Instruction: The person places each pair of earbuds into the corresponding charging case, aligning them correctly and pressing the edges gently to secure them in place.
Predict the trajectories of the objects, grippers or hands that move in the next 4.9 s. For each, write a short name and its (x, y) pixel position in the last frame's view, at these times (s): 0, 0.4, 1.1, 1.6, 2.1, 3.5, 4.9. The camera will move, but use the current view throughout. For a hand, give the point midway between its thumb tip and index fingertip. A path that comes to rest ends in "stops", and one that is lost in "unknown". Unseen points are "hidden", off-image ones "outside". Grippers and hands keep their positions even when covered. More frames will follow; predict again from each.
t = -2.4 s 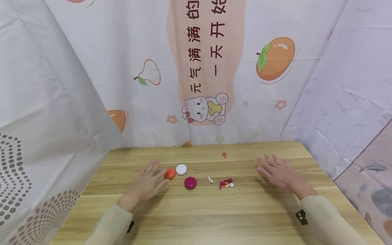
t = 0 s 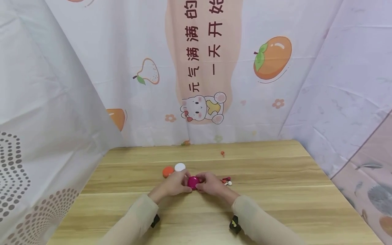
magenta round charging case: (193, 182) (193, 183) (202, 171) (203, 169) (205, 170) stops
left hand: (189, 186) (189, 188) (198, 174) (201, 171) (203, 174) (203, 171) (206, 175)
right hand: (193, 184) (193, 186) (202, 173) (203, 171) (204, 169) (206, 166) (204, 170)

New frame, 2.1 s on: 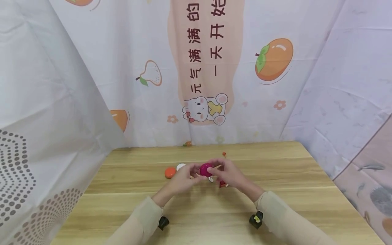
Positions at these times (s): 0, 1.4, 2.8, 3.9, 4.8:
right hand: (206, 170) (207, 167) (206, 171) (211, 166) (212, 162)

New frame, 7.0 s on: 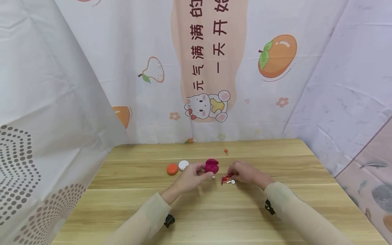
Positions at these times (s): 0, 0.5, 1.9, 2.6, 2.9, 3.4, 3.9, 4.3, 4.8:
magenta earbud: (230, 176) (230, 175) (222, 164) (220, 164) (220, 165) (218, 166) (216, 166) hidden hidden
right hand: (229, 178) (230, 178) (222, 168) (218, 168) (219, 169) stops

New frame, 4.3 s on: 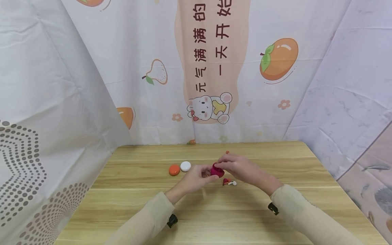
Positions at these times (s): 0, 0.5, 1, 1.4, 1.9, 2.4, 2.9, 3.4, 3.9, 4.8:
right hand: (218, 171) (217, 170) (217, 169) (219, 165) (223, 177) (222, 185) (222, 185) (222, 185) (220, 182) (220, 181)

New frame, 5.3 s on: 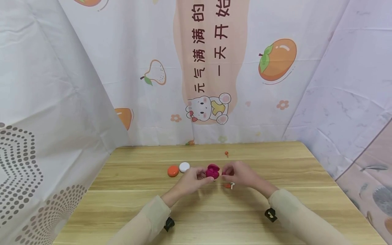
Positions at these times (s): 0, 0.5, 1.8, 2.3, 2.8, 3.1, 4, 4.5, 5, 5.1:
magenta earbud: (224, 173) (222, 165) (219, 164) (218, 165) (218, 165) (217, 165) (218, 165) hidden hidden hidden
right hand: (222, 179) (222, 167) (218, 168) (218, 169) (217, 169) (217, 169) (217, 170) (218, 166) stops

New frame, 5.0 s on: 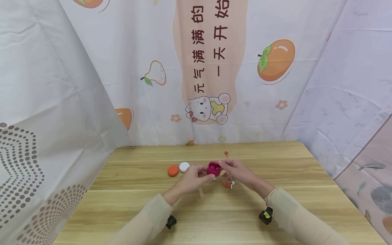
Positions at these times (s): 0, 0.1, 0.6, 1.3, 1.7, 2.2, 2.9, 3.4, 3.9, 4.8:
magenta round charging case: (214, 169) (214, 169) (214, 169) (217, 169) (218, 169) (220, 168) (232, 165) (241, 164) stops
left hand: (213, 176) (214, 176) (214, 176) (216, 176) (219, 174) (220, 175) (229, 167) (239, 165) (240, 165) (235, 164)
right hand: (216, 165) (216, 165) (215, 166) (218, 166) (220, 169) (222, 171) (233, 166) (243, 163) stops

